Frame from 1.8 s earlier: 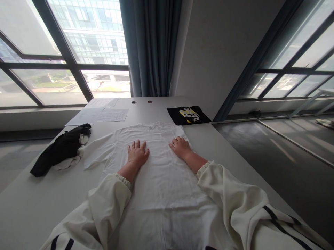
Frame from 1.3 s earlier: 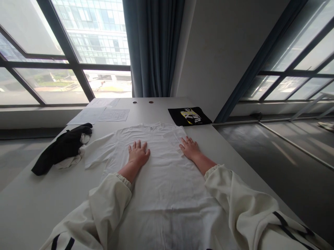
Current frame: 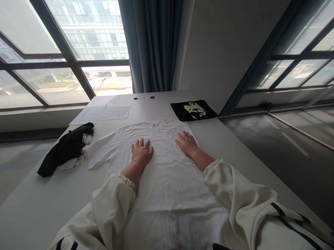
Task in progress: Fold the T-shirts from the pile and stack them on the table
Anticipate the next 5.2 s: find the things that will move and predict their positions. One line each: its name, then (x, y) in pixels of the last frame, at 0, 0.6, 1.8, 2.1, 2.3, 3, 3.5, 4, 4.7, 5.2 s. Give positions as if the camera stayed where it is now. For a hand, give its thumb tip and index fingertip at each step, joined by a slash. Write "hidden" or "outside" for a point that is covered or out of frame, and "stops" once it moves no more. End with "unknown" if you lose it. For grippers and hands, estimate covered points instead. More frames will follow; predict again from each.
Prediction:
white T-shirt: (164, 167) (164, 167) (152, 170) (152, 169) (152, 170) (156, 170) (158, 169) stops
right hand: (176, 141)/(179, 134) (179, 144)/(181, 136) (182, 144)/(181, 137) stops

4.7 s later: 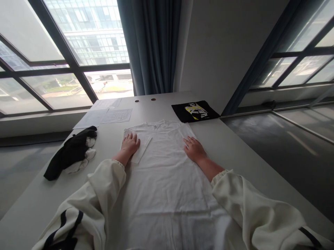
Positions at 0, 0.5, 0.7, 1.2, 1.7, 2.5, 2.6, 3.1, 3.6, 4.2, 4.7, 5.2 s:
left hand: (138, 139)/(135, 134) (139, 143)/(134, 137) (135, 136)/(128, 132) (126, 135)/(123, 135) (127, 131)/(126, 128) (124, 133)/(119, 133) (125, 134)/(121, 134) (120, 141)/(119, 139) (122, 145)/(121, 147) (122, 146)/(127, 139) (127, 139)/(127, 133) (132, 142)/(134, 134)
right hand: (185, 146)/(184, 139) (185, 145)/(184, 139) (186, 146)/(184, 139) (186, 146)/(184, 139) (186, 146)/(184, 139) (186, 146)/(185, 139) (186, 146)/(184, 139) (177, 147)/(175, 144) (140, 139)/(140, 133) (142, 134)/(141, 128) (138, 140)/(140, 133) (136, 145)/(136, 143)

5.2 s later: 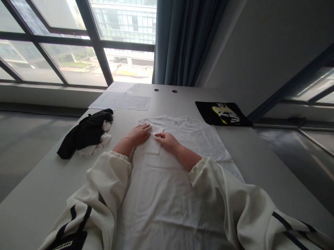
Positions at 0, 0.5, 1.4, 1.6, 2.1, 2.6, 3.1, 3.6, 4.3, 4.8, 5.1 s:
white T-shirt: (170, 170) (169, 170) (169, 170) (169, 170) (170, 169) (177, 171) (180, 173) (176, 173) (165, 171) (166, 170) (167, 168)
left hand: (149, 134)/(152, 126) (156, 139)/(158, 130) (152, 136)/(151, 127) (153, 143)/(152, 134) (145, 155)/(145, 144) (140, 157)/(142, 146) (138, 156)/(140, 146) (131, 156)/(127, 156) (116, 155)/(113, 157) (114, 156)/(112, 158) (114, 157)/(112, 160)
right hand: (155, 139)/(154, 137) (158, 137)/(157, 128) (153, 145)/(152, 140) (155, 143)/(155, 133) (162, 142)/(166, 132) (220, 160)/(216, 149) (228, 157)/(224, 156) (227, 158)/(225, 155) (212, 151)/(206, 145) (204, 129)/(198, 127) (197, 127)/(194, 125)

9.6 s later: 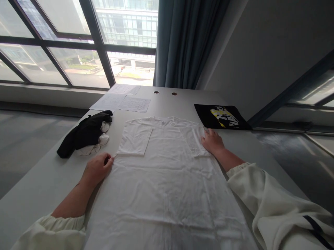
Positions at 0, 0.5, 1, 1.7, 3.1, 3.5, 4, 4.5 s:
left hand: (112, 158)/(110, 161) (113, 158)/(111, 160) (119, 172)/(118, 158) (123, 221)/(124, 199) outside/(172, 238) outside outside/(117, 242) (142, 200)/(139, 181)
right hand: (202, 137)/(204, 132) (205, 167)/(205, 155) (212, 190)/(212, 173) (202, 226)/(199, 202) outside/(173, 226) outside/(185, 246) outside/(206, 235) (179, 210)/(176, 187)

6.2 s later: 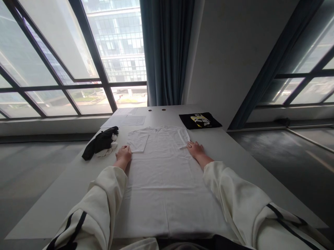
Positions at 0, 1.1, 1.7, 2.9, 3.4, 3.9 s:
left hand: (130, 150)/(130, 148) (130, 146)/(129, 142) (126, 168)/(123, 161) (114, 188)/(111, 181) (111, 191)/(110, 187) (114, 189)/(113, 192)
right hand: (187, 146)/(187, 143) (183, 143)/(185, 139) (193, 160)/(193, 152) (189, 157)/(188, 153) (148, 150)/(148, 149) (126, 144)/(126, 142)

